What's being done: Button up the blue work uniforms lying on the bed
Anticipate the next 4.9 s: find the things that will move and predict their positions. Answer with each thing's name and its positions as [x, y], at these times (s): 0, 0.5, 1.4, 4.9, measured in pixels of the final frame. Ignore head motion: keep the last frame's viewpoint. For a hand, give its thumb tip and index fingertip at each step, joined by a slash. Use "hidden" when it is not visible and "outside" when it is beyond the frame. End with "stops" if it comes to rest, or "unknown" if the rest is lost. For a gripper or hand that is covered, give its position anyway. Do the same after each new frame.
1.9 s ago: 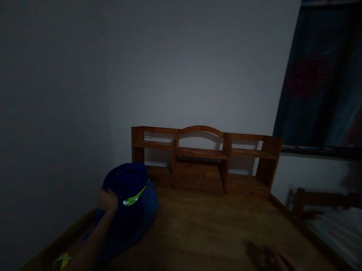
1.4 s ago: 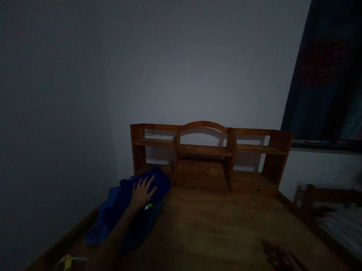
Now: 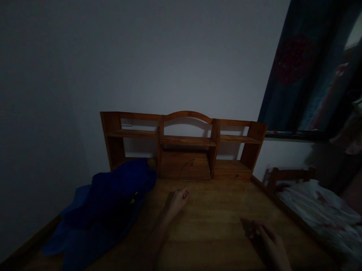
dark blue work jacket with reflective stripes: [114, 193] [114, 193] [114, 193] [200, 170]

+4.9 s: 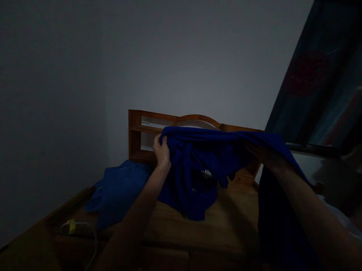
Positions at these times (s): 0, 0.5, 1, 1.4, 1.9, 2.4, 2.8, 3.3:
dark blue work jacket with reflective stripes: [206, 166] [208, 183] [209, 200] [209, 197] [199, 185] [189, 204] [188, 200] [188, 194]
left hand: [165, 137]/[164, 134] [155, 130]/[156, 128] [188, 213]/[193, 192] [177, 170]/[179, 166] [143, 145]/[143, 144] [175, 186]/[176, 180] [189, 244]/[192, 234] [167, 179]/[170, 177]

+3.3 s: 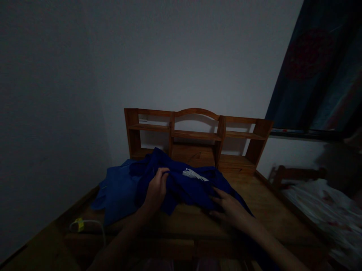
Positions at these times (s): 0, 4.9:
dark blue work jacket with reflective stripes: [189, 187] [181, 189]
left hand: [166, 174]/[169, 172] [152, 102]/[146, 104]
right hand: [214, 216]/[210, 196] [218, 111]/[221, 121]

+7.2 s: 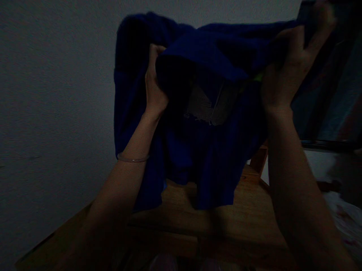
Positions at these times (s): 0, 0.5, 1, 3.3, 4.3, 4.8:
dark blue work jacket with reflective stripes: [198, 117] [197, 165] [197, 191] [201, 203] [197, 206] [190, 207]

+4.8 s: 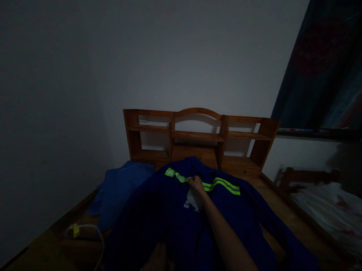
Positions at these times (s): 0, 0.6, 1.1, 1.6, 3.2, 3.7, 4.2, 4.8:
dark blue work jacket with reflective stripes: [189, 218] [193, 217] [195, 219] [199, 207] [197, 209] [196, 207] [197, 210] [196, 213]
right hand: [189, 179]/[190, 181] [195, 181]/[192, 174] [210, 199]/[209, 189] [217, 189]/[213, 185] [204, 182]/[202, 182] [199, 181]/[198, 182] [200, 181]/[199, 181] [199, 185]/[199, 184]

